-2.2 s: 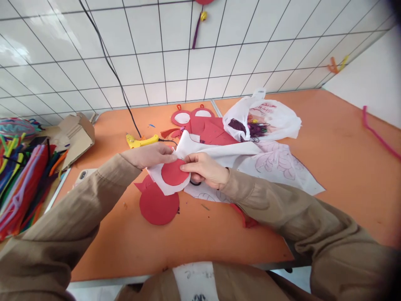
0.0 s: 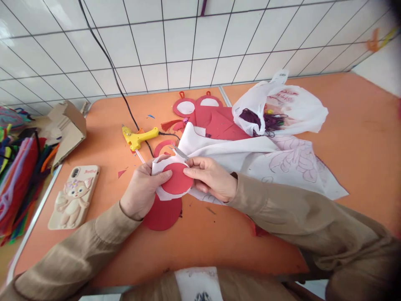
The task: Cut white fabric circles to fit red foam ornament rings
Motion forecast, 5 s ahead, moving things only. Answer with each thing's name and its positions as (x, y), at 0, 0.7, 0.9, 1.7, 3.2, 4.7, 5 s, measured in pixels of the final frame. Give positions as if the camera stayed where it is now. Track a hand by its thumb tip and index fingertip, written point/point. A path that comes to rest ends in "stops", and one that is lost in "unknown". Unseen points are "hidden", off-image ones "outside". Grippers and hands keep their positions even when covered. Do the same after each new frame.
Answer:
red foam circle with white fabric backing: (176, 179) (175, 179) (172, 177) (170, 178) (185, 164) (179, 186) (179, 185)
large white fabric sheet: (260, 166) (258, 167) (259, 166) (243, 176) (249, 176) (251, 147) (248, 145)
black-handled scissors: (187, 159) (187, 159) (190, 165) (204, 162) (219, 152) (215, 175) (214, 172)
left hand: (178, 171)/(171, 157) (178, 172)/(176, 171) (176, 170)/(173, 170) (174, 170)/(172, 171) (188, 157)/(186, 156) (186, 178)/(182, 180) (185, 177)/(182, 179)
right hand: (181, 170)/(185, 173) (188, 159)/(192, 166) (198, 166)/(199, 166) (211, 174)/(198, 165) (221, 137)/(214, 163) (222, 198)/(206, 187) (225, 194)/(205, 185)

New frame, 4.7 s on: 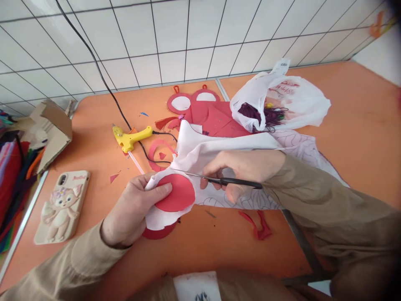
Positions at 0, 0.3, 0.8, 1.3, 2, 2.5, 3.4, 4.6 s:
red foam circle with white fabric backing: (175, 193) (174, 193) (176, 195) (176, 198) (179, 205) (182, 209) (176, 199) (203, 175)
large white fabric sheet: (254, 149) (251, 146) (250, 145) (249, 167) (326, 180) stops
black-handled scissors: (214, 180) (212, 176) (213, 176) (215, 175) (219, 180) (213, 183) (222, 155) hidden
left hand: (182, 186)/(179, 186) (181, 185)/(178, 185) (180, 186)/(176, 188) (181, 188)/(178, 189) (184, 192)/(185, 190) (186, 196)/(188, 193) (179, 186)/(178, 187) (207, 170)/(203, 161)
right hand: (223, 208)/(205, 190) (227, 203)/(203, 188) (230, 203)/(203, 186) (228, 199)/(207, 188) (244, 204)/(218, 196) (228, 213)/(206, 194) (223, 180)/(211, 157) (325, 127)/(321, 118)

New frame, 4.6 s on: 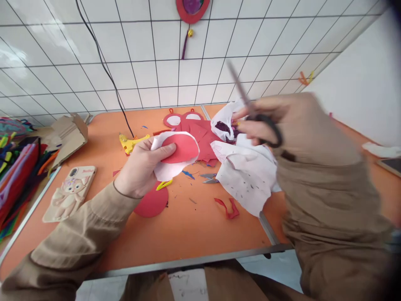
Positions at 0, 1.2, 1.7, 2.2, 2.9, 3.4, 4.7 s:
red foam circle with white fabric backing: (179, 149) (186, 171) (187, 174) (184, 169) (184, 158) (182, 160) (176, 162)
black-handled scissors: (252, 109) (210, 180) (209, 180) (203, 172) stops
left hand: (181, 144)/(180, 142) (190, 163)/(187, 162) (190, 164)/(189, 164) (188, 162)/(186, 160) (189, 158)/(185, 152) (187, 160)/(183, 155) (180, 155)/(179, 154)
right hand: (236, 124)/(238, 122) (197, 168)/(197, 167) (198, 169)/(199, 170) (197, 157)/(202, 165) (186, 155)/(196, 157) (184, 156)/(194, 158) (185, 158)/(182, 155)

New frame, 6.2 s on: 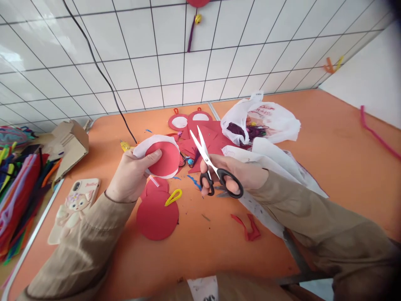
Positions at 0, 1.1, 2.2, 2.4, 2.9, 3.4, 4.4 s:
red foam circle with white fabric backing: (162, 159) (175, 165) (174, 166) (173, 166) (170, 166) (169, 166) (178, 174)
black-handled scissors: (212, 166) (204, 172) (203, 171) (203, 171) (203, 172) (203, 174) (207, 175)
left hand: (166, 150)/(164, 143) (178, 158)/(176, 150) (177, 157)/(175, 152) (176, 157)/(174, 151) (175, 156)/(173, 150) (173, 158)/(172, 150) (183, 167)/(183, 161)
right hand: (232, 188)/(204, 172) (212, 182)/(199, 178) (210, 184)/(199, 180) (210, 184)/(199, 181) (206, 186)/(201, 182) (207, 188)/(201, 184) (217, 189)/(202, 184)

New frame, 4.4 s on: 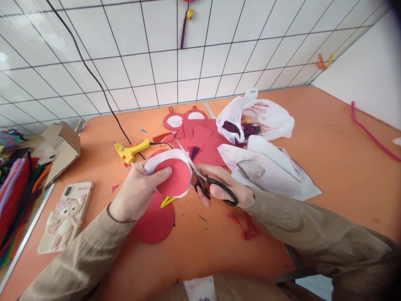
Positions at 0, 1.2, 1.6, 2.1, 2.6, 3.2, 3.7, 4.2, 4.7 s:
red foam circle with white fabric backing: (172, 176) (169, 176) (168, 175) (163, 177) (161, 177) (167, 187) (166, 188) (164, 188) (162, 187)
black-handled scissors: (202, 176) (202, 177) (201, 177) (199, 178) (198, 180) (198, 184) stops
left hand: (176, 169)/(176, 162) (173, 166)/(174, 158) (172, 165)/(173, 159) (170, 167)/(171, 161) (168, 169)/(170, 162) (175, 179)/(177, 177) (174, 180)/(177, 178) (172, 180)/(175, 176) (170, 180)/(173, 177)
right hand: (211, 191)/(196, 185) (208, 187)/(198, 186) (207, 187)/(198, 187) (205, 190)/(198, 189) (206, 194)/(198, 192) (210, 200)/(196, 195) (208, 196)/(197, 195) stops

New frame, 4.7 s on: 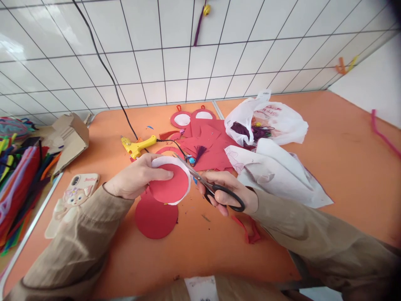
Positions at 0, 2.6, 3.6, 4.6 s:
red foam circle with white fabric backing: (169, 182) (171, 176) (186, 188) (190, 178)
black-handled scissors: (204, 183) (218, 214) stops
left hand: (178, 176)/(181, 173) (181, 168)/(181, 160) (190, 190)/(184, 191) (157, 179)/(150, 189)
right hand: (214, 196)/(204, 194) (207, 178)/(199, 181) (194, 182)/(201, 179) (196, 171)/(208, 174)

